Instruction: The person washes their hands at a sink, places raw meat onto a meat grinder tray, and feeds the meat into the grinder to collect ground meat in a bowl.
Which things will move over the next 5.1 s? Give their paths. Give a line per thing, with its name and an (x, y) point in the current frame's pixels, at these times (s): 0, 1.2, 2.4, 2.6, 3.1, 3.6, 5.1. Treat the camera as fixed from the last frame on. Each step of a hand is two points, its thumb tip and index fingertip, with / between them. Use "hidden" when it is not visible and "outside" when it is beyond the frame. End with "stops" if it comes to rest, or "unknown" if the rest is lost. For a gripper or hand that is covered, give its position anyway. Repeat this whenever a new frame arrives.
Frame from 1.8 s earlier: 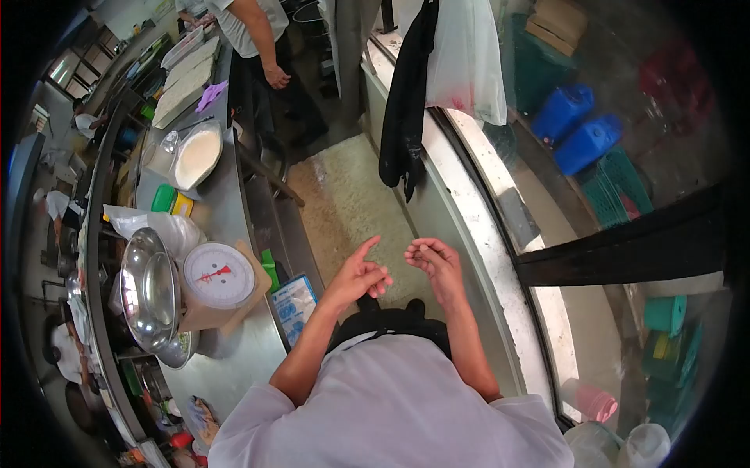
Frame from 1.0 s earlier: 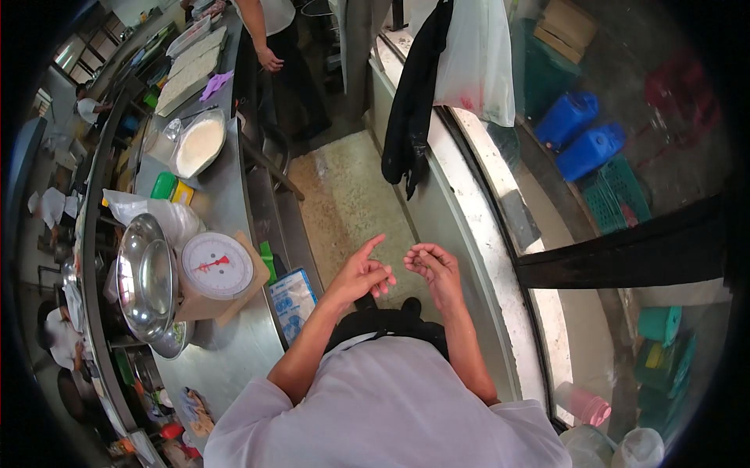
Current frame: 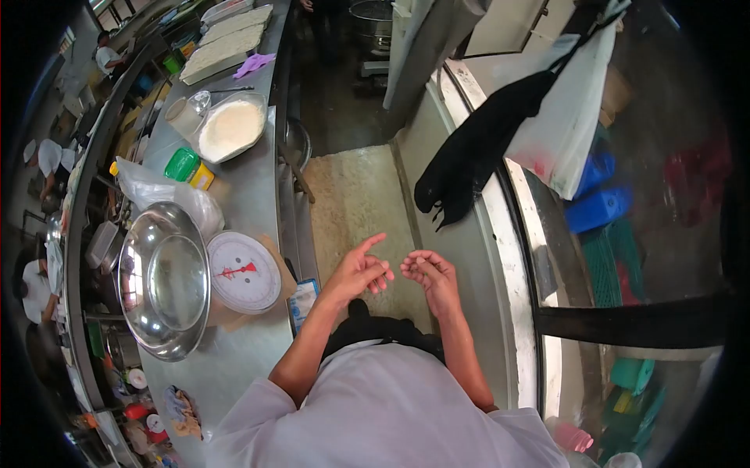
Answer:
left hand: (388, 265)/(385, 238) (387, 148)/(383, 137) (340, 23)/(342, 23) (340, 11)/(343, 11) outside outside outside
right hand: (421, 258)/(413, 255) (413, 140)/(404, 139) (351, 26)/(347, 27) (353, 14)/(348, 15) (352, 2)/(349, 4) outside outside

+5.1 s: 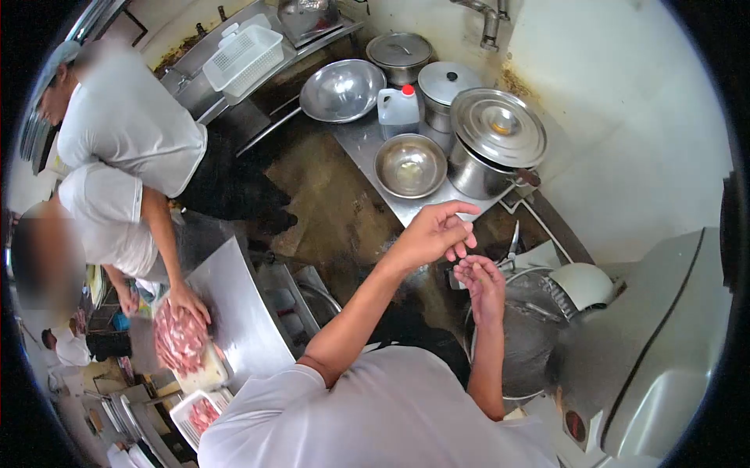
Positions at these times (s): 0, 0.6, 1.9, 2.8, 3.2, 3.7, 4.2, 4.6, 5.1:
left hand: (471, 225)/(479, 212) (356, 85)/(372, 83) outside unknown
right hand: (477, 261)/(470, 257) (397, 146)/(392, 144) (322, 18)/(321, 19) unknown

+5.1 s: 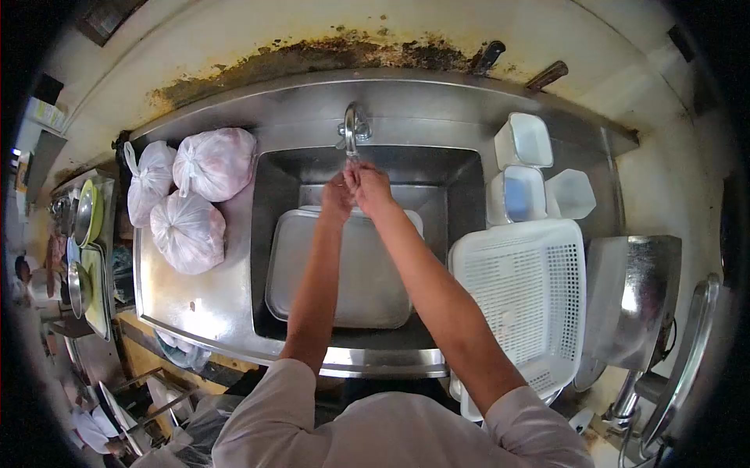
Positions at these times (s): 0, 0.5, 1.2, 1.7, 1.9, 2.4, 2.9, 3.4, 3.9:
empty white plastic basket: (521, 310) (521, 310) (521, 310) (512, 314) (514, 318) (500, 308) (523, 341) stops
left hand: (338, 168)/(350, 166) (352, 159)/(346, 153) (360, 166)/(356, 145) (372, 182)/(366, 172) (502, 300)/(506, 294) (506, 334)/(511, 330) (536, 355)/(540, 354) (521, 367)/(528, 361) (530, 345)/(537, 340)
right hand: (357, 162)/(354, 159) (349, 174)/(346, 165) (382, 236)/(376, 214) (569, 401)/(572, 392) (554, 410)/(557, 403) (536, 434)/(539, 427) (532, 437)/(531, 432) (549, 423)/(547, 416) (541, 434)/(541, 428)

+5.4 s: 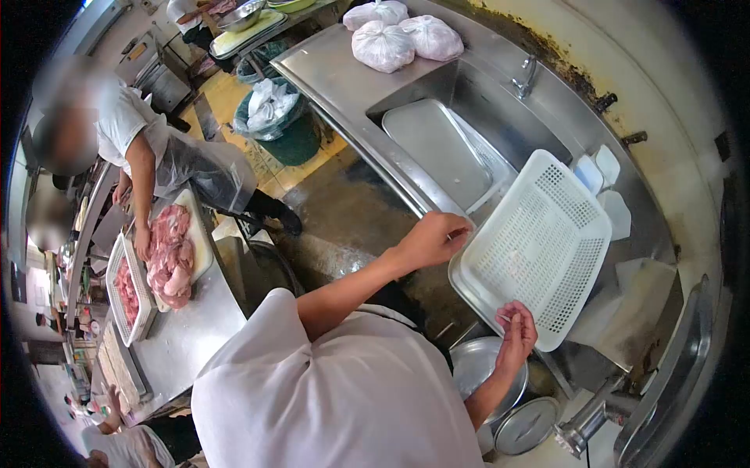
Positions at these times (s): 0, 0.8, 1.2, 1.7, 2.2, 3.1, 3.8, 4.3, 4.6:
left hand: (465, 237)/(470, 229) (293, 196)/(317, 178) (212, 219)/(232, 200) (186, 299)/(195, 281) (187, 402)/(189, 386) (173, 368)/(187, 354) (162, 326)/(161, 322) (140, 317)/(134, 311) (141, 323)/(135, 314)
right hand: (518, 313)/(516, 302) (368, 204)/(357, 192) (255, 214)/(247, 208) (203, 282)/(198, 282) (193, 378)/(192, 380) (261, 334)/(257, 332) (231, 319)/(227, 318) (155, 323)/(155, 323) (141, 325)/(141, 326)

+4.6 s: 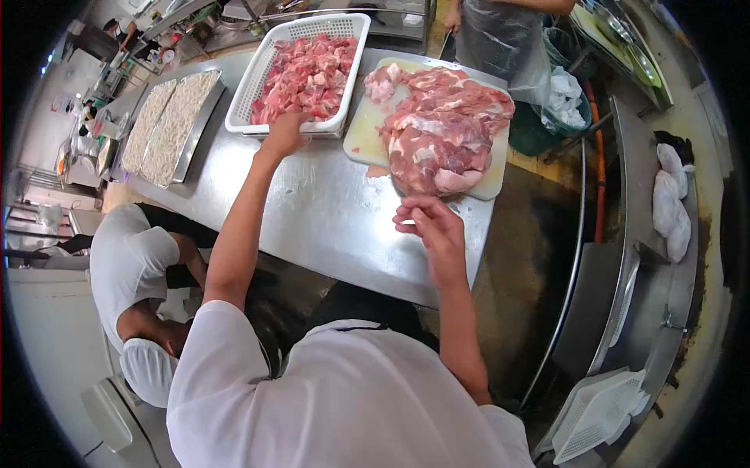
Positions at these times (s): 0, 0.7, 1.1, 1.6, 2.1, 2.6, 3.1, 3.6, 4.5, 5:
empty white plastic basket: (599, 415) (599, 415) (599, 415) (599, 415) (599, 415) (599, 415) (599, 415) (599, 415) (599, 415) (579, 407)
white basket of diced meat: (301, 76) (310, 83) (307, 86) (328, 86) (505, 361) (550, 382) (548, 350) (557, 336) (573, 318) (567, 310)
left hand: (307, 136)/(310, 116) (247, 94)/(242, 94) (244, 89)/(248, 85) (212, 66)/(222, 56) (457, 348)/(480, 321) (537, 325)/(546, 322) (521, 286)/(528, 285) (537, 291)/(547, 288) (551, 259)/(555, 258) (557, 268)/(562, 265)
right hand: (417, 210)/(405, 204) (341, 92)/(360, 82) (337, 74)/(345, 76) (378, 142)/(400, 128) outside/(521, 465) (525, 457)/(535, 455) (531, 425)/(543, 418) (540, 400)/(551, 392) (553, 388)/(559, 380) (537, 428)/(534, 424)

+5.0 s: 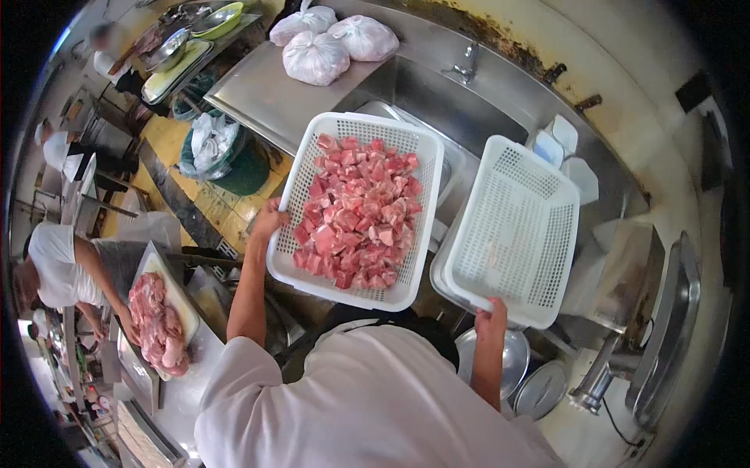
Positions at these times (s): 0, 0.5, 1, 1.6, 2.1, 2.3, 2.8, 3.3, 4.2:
empty white plastic basket: (512, 232) (421, 107) (247, 105) (242, 96) stops
white basket of diced meat: (357, 211) (344, 222) (357, 209) (360, 210) (424, 227) (471, 235) (493, 230) stops
left hand: (290, 218)/(292, 211) (294, 220)/(300, 206) (296, 220)/(299, 214) (289, 217)/(293, 213) (354, 207)/(365, 203) (417, 223)/(425, 218) (456, 274)/(487, 246) (514, 214)/(529, 192) (395, 165)/(400, 161)
right hand: (494, 296)/(496, 292) (452, 210)/(462, 188) (268, 116)/(272, 115) (414, 226)/(430, 221) (490, 268)/(496, 264) (530, 275)/(537, 271) (480, 292)/(515, 266) (530, 237)/(550, 213) (457, 198)/(465, 180)

